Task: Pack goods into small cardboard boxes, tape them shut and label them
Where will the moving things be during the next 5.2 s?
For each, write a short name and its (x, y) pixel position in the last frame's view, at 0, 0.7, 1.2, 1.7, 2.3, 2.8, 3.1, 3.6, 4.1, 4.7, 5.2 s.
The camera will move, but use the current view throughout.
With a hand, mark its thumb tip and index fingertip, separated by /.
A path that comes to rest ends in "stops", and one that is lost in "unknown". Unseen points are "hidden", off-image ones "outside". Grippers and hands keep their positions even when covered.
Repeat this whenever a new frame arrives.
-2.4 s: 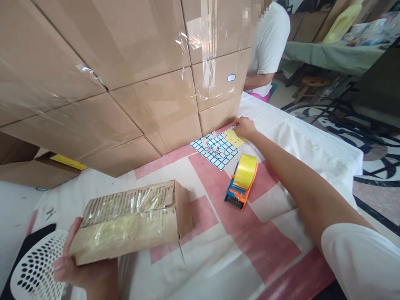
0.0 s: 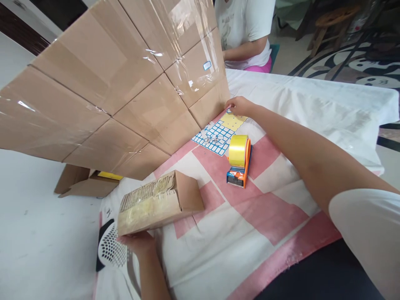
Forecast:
small cardboard box with torn, taped top: hidden (159, 203) (159, 203) (159, 203) (159, 202) (159, 203) (159, 203) (159, 203) (157, 202) (154, 205) (153, 210)
small blue-edged label sticker: hidden hidden hidden hidden hidden (230, 115) (231, 115) (228, 112) (190, 169) (185, 198) (188, 201)
right hand: (230, 111)/(225, 111) (231, 112)/(227, 113) (231, 118)/(229, 117) (230, 117)/(226, 116) (231, 112)/(229, 111) (232, 117)/(230, 116) (233, 119)/(232, 117) (229, 112)/(227, 113) (195, 166)/(193, 168) (187, 191)/(192, 193) (188, 197)/(193, 195)

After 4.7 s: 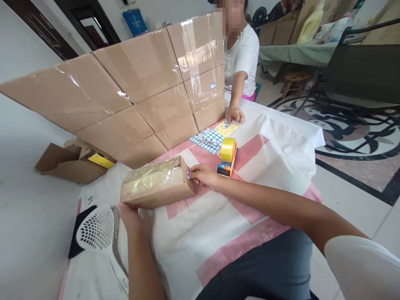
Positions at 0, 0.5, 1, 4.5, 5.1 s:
small cardboard box with torn, taped top: (156, 183) (158, 183) (157, 184) (229, 92) (229, 92)
orange tape dispenser with yellow roll: (227, 157) (227, 157) (227, 157) (229, 151) (237, 152)
small blue-edged label sticker: (189, 174) (191, 176) (189, 179) (246, 106) (246, 106)
left hand: (117, 202)/(132, 188) (118, 203)/(128, 186) (116, 203)/(123, 188) (230, 154)/(225, 140) (233, 156)/(227, 140)
right hand: (186, 175)/(190, 176) (186, 180)/(190, 179) (183, 181)/(187, 176) (241, 128)/(243, 124) (251, 136)/(237, 141)

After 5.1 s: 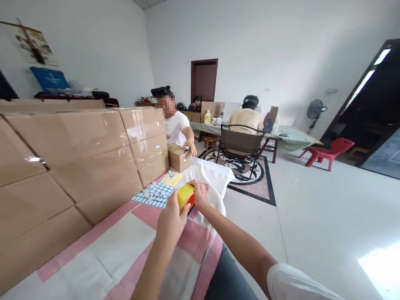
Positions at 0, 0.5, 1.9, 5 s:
orange tape dispenser with yellow roll: (186, 198) (191, 191) (185, 184) (185, 184)
right hand: (194, 182)/(185, 188) (200, 178)/(194, 181) outside (125, 272)/(97, 274)

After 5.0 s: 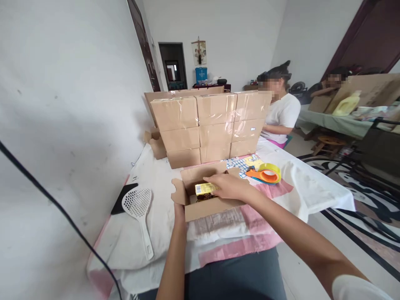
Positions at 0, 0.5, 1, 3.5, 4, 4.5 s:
orange tape dispenser with yellow roll: (266, 173) (266, 173) (266, 173) (269, 189) (257, 219) (267, 221)
yellow product carton: (205, 189) (216, 187) (213, 188) hidden hidden hidden
right hand: (215, 189)/(205, 181) (253, 184)/(241, 174) (247, 185)/(229, 187) (280, 177)/(274, 178) (279, 209)/(266, 211) (299, 221)/(277, 226)

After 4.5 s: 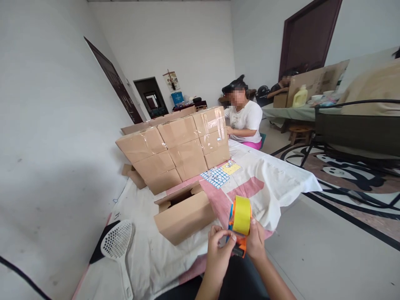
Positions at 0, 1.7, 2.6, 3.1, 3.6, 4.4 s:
orange tape dispenser with yellow roll: (239, 223) (238, 191) stops
strip of clear tape: hidden (167, 250) (175, 252) (185, 224) (184, 222) (179, 208)
left hand: (234, 232)/(234, 236) (166, 262)/(156, 245) (161, 265)/(145, 244) (172, 209)/(172, 192) (181, 217)/(178, 205) (181, 221)/(172, 199)
right hand: (251, 216)/(241, 226) (253, 187)/(251, 190) (185, 235)/(182, 239) (184, 216)/(184, 219) (180, 203)/(180, 207) (176, 194)/(177, 195)

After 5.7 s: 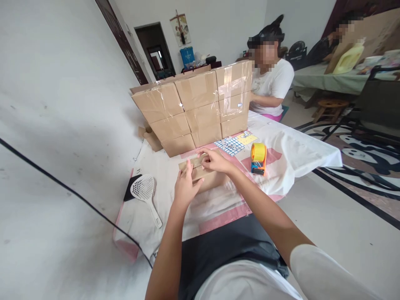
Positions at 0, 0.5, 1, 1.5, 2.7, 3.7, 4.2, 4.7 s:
left hand: (202, 179)/(187, 158) (202, 180)/(190, 160) (200, 180)/(201, 171) (200, 180)/(203, 173) (199, 179)/(199, 174) stops
right hand: (204, 166)/(196, 156) (205, 168)/(196, 160) (205, 168)/(197, 159) (203, 163)/(198, 157) (201, 157)/(198, 154) (203, 157)/(198, 148) stops

